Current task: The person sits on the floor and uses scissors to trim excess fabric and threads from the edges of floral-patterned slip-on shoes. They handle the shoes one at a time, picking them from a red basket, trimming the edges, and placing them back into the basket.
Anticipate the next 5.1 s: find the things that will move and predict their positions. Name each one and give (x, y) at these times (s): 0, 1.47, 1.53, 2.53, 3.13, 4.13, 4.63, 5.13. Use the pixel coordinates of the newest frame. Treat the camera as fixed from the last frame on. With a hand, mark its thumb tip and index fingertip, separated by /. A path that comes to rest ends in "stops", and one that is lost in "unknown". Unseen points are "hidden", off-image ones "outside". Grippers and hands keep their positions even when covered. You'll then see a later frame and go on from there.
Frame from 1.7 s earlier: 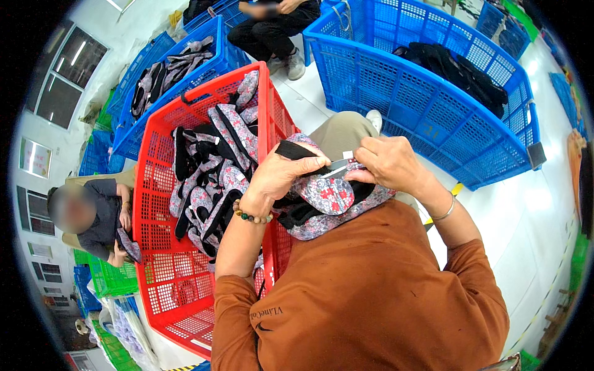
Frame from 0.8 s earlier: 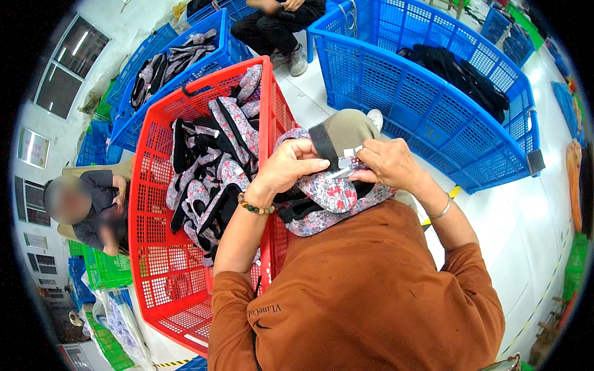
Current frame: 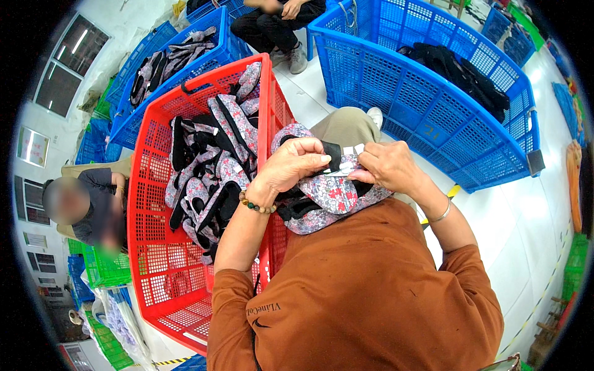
left hand: (328, 155)/(325, 158) (319, 178)/(317, 152) (321, 178)/(317, 151) (320, 182)/(316, 155) (315, 174)/(316, 176) (313, 167)/(317, 169) (312, 172)/(318, 172) (320, 189)/(325, 170)

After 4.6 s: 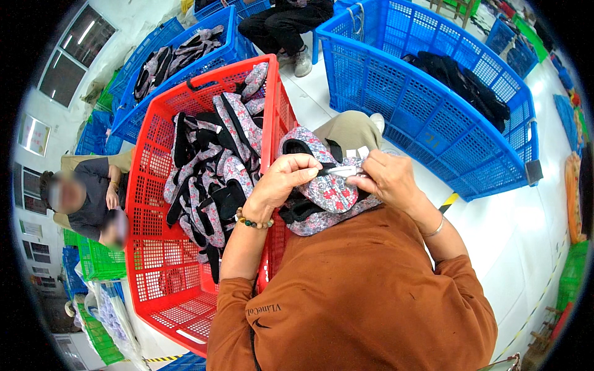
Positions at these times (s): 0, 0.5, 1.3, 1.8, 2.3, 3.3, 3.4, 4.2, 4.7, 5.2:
metal thread snips: (349, 171) (358, 169) (353, 166) (333, 178) (347, 173) (349, 103) (347, 103) (371, 112) (362, 119) (347, 140)
floral slip-on shoe: (318, 172) (320, 171) (318, 170) (314, 172) (317, 175) (315, 177) (313, 175) (297, 148) (281, 179) (280, 182)
left hand: (316, 172)/(322, 173) (323, 190)/(329, 171) (326, 192)/(327, 176) (313, 202)/(309, 195) (315, 214)/(302, 206) (283, 243)/(286, 242) (283, 242)/(285, 241) (293, 197)/(281, 185) (279, 208)/(274, 182) (279, 210)/(272, 179)
right hand: (351, 181)/(371, 172) (353, 183)/(364, 169) (342, 177)/(346, 162) (325, 191)/(327, 175) (336, 181)/(340, 172) (337, 124)/(345, 127) (336, 124)/(345, 126) (343, 132)/(356, 124) (340, 138)/(344, 132) (332, 150)/(337, 143)

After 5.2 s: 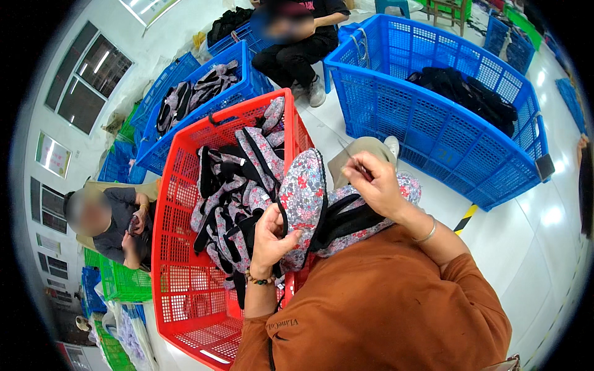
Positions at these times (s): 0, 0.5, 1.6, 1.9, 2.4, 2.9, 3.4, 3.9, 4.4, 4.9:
metal thread snips: (357, 164) (335, 181) (370, 157) (374, 143) (306, 169) (318, 157) (321, 163) (332, 181) (324, 183) (326, 178)
floral slip-on shoe: (302, 206) (302, 211) (290, 209) (285, 215) (291, 212) (277, 215) (285, 221) (284, 221) (283, 218) (289, 217)
left hand: (302, 231)/(295, 204) (301, 232)/(295, 203) (292, 233)/(283, 205) (278, 228)/(282, 195) (281, 222)/(293, 189) (266, 218)/(288, 194) (271, 224)/(289, 199) (269, 225)/(286, 199) (270, 225)/(282, 197) (274, 222)/(292, 196)
right hand: (345, 175)/(349, 168) (339, 190)/(350, 177) (356, 162)/(360, 161) (370, 149)/(371, 132) (307, 182)/(312, 177) (309, 178)/(307, 165) (311, 173)/(315, 175) (326, 193)/(336, 183) (322, 195)/(338, 188) (325, 183)/(337, 179)

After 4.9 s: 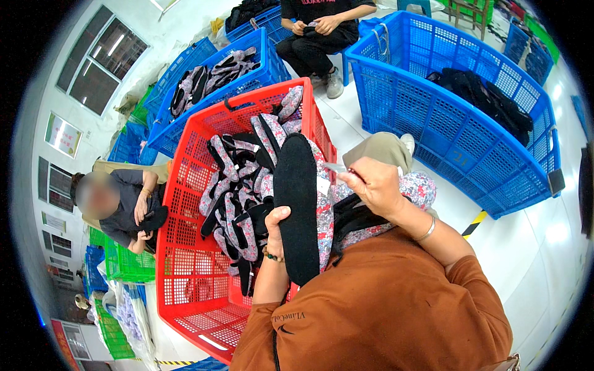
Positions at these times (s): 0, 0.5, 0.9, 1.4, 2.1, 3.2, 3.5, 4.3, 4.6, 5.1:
metal thread snips: (343, 171) (343, 183) (331, 211) (350, 159) (363, 152) (335, 182) (340, 184) (341, 174) (339, 175) (333, 191)
floral slip-on shoe: (303, 208) (294, 188) (294, 177) (304, 183) (313, 225) (314, 239) (315, 238) (309, 237) (311, 238) (308, 250)
left hand: (287, 212)/(307, 187) (276, 171)/(292, 159) (275, 156)/(289, 150) (307, 199)/(313, 186) (308, 198)/(311, 193) (320, 215)/(324, 210) (321, 213)/(327, 209) (316, 209)/(318, 194) (321, 203)/(326, 194) (316, 219)/(322, 211)
right hand: (342, 176)/(354, 173) (341, 193)/(353, 187) (332, 231)/(329, 190) (344, 184)/(341, 182) (343, 182)/(354, 164) (338, 207)/(331, 191) (336, 197)/(334, 187) (340, 198)/(335, 183) (341, 203)/(334, 187) (336, 220)/(327, 204)

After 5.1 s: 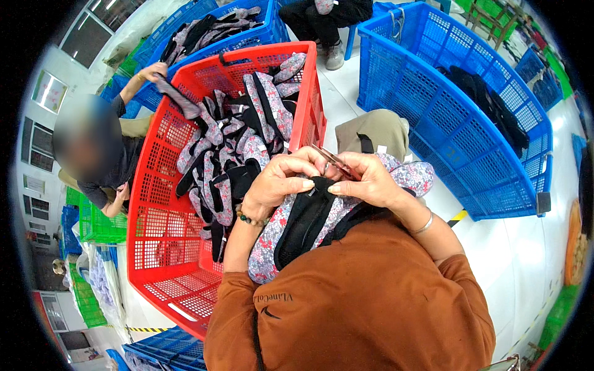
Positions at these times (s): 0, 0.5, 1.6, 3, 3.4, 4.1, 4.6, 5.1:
metal thread snips: (333, 160) (329, 173) (353, 180) (355, 166) (340, 170) (341, 148) (434, 111) (447, 108)
floral slip-on shoe: (297, 223) (296, 224) (299, 224) (299, 225) (298, 222) (295, 221) (339, 94) hidden
left hand: (310, 189)/(318, 181) (319, 186)/(327, 179) (324, 184)/(331, 180) (330, 188)/(335, 181) (317, 208)/(320, 191) (298, 202)/(308, 169) (283, 137)/(296, 130) (318, 172)/(319, 168)
right hand: (332, 193)/(324, 174) (343, 179)/(342, 173) (353, 192)/(377, 188) (346, 173)/(353, 159) (338, 183)/(342, 177) (338, 165)/(343, 160) (432, 92)/(423, 98) (432, 123)/(431, 119)

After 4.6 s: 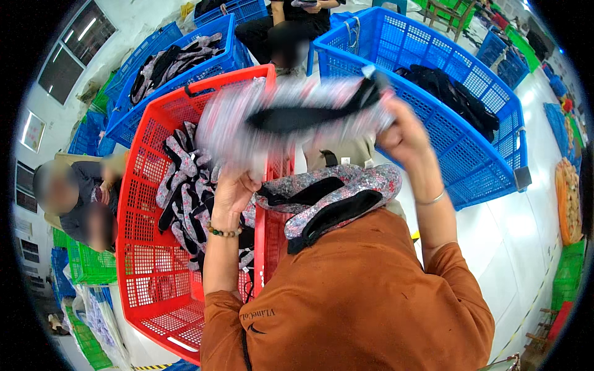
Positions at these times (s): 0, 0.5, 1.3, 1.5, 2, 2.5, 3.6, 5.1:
metal thread snips: (388, 116) (403, 111) (389, 131) (393, 158) (387, 170) (346, 190) (346, 142) (336, 158)
floral slip-on shoe: (343, 206) (343, 206) (352, 203) (348, 209) (337, 202) (292, 218) (273, 179) (279, 188)
left hand: (248, 164)/(259, 155) (286, 192)/(286, 189) (309, 205)/(309, 200) (323, 215)/(319, 207) (314, 240)/(312, 191) (256, 222)/(298, 185) (277, 189)/(265, 159) (276, 208)/(273, 176)
right hand: (384, 99)/(376, 106) (390, 128)/(389, 124) (388, 138)/(384, 143) (391, 174)/(387, 171) (382, 192)/(382, 176) (353, 180)/(345, 168) (329, 164)/(335, 167) (331, 170)/(340, 159)

